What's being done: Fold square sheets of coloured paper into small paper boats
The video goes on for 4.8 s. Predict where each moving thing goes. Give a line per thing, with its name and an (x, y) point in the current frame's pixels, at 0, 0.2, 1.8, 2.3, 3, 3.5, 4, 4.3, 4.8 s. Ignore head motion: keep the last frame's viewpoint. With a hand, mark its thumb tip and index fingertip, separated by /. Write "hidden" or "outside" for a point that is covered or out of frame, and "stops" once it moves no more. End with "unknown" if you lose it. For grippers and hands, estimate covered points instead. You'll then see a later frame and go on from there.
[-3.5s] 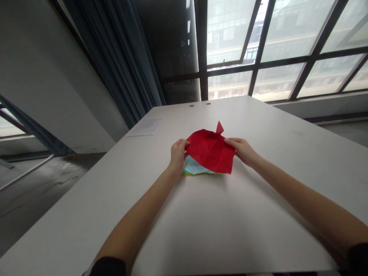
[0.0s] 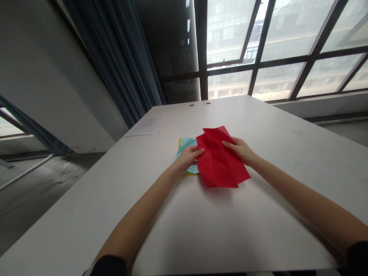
red paper sheet: (220, 159) (217, 152) (205, 157) (202, 159) (210, 148) (213, 146) (199, 154) (198, 156) (198, 158)
right hand: (223, 142)/(219, 142) (224, 139)/(221, 140) (213, 154)/(202, 147) (210, 158)/(202, 146) (228, 139)/(224, 138) (231, 137)/(228, 134) (217, 157)/(210, 149) (215, 157)/(211, 151) (209, 166)/(205, 158)

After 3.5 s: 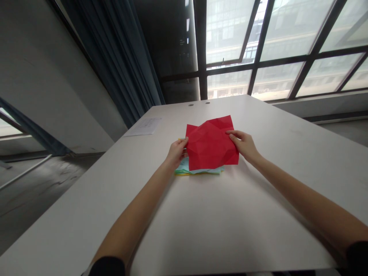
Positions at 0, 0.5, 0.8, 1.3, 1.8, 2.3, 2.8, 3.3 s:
red paper sheet: (212, 144) (198, 152) (198, 154) (197, 156) (196, 157) stops
left hand: (188, 138)/(189, 142) (182, 151)/(185, 142) (182, 152)/(184, 149) (196, 157)/(190, 152) (197, 162)/(189, 147) (191, 153)/(184, 146) (195, 155)/(191, 148) (191, 158)/(187, 146)
right hand: (230, 136)/(226, 133) (216, 155)/(209, 148) (214, 156)/(210, 149) (208, 164)/(204, 156) (206, 166)/(202, 149) (204, 152)/(199, 151) (195, 153)/(195, 147) (205, 151)/(206, 141)

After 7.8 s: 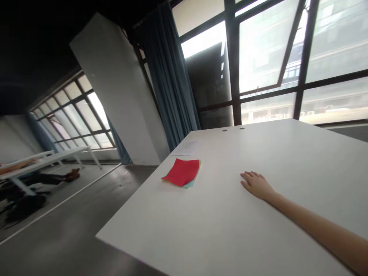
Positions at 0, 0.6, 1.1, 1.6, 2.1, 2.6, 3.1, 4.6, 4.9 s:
right hand: (243, 182)/(241, 176) (247, 179)/(244, 173) (270, 184)/(261, 174) (273, 182)/(269, 172) (274, 186)/(268, 173) (274, 186)/(268, 173) unknown

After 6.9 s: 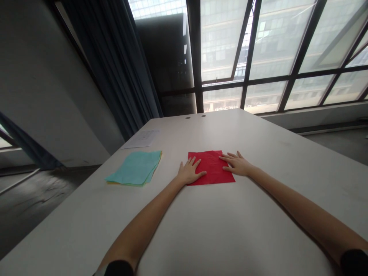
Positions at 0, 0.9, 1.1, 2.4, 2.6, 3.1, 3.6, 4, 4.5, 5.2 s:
left hand: (205, 172)/(201, 160) (195, 165)/(190, 158) (196, 167)/(192, 157) (189, 165)/(195, 165) (193, 163)/(194, 164) (203, 168)/(203, 166) (213, 169)/(209, 159) (208, 171)/(201, 158) unknown
right hand: (224, 168)/(219, 158) (224, 162)/(225, 154) (225, 162)/(225, 155) (232, 162)/(225, 164) (230, 161)/(223, 163) (230, 165)/(226, 165) (217, 166)/(214, 158) (221, 167)/(221, 155) (222, 168)/(223, 155) (223, 175)/(220, 162)

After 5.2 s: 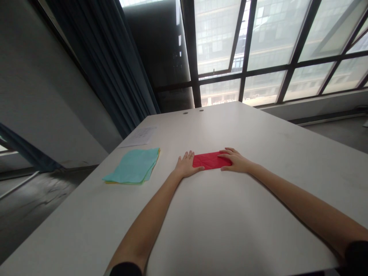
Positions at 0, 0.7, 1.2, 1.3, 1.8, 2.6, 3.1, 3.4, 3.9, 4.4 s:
red paper sheet: (210, 161) (211, 161) (213, 162) (214, 162) (220, 165) (212, 157) (213, 159) (214, 160) (211, 161) (210, 162)
right hand: (222, 170)/(218, 156) (225, 166)/(222, 161) (225, 153)/(224, 154) (227, 150)/(225, 152) (234, 146)/(235, 151) (225, 160)/(222, 157) (227, 156)/(227, 149) (228, 156)/(227, 147) (227, 157)/(226, 150) (227, 160)/(226, 153)

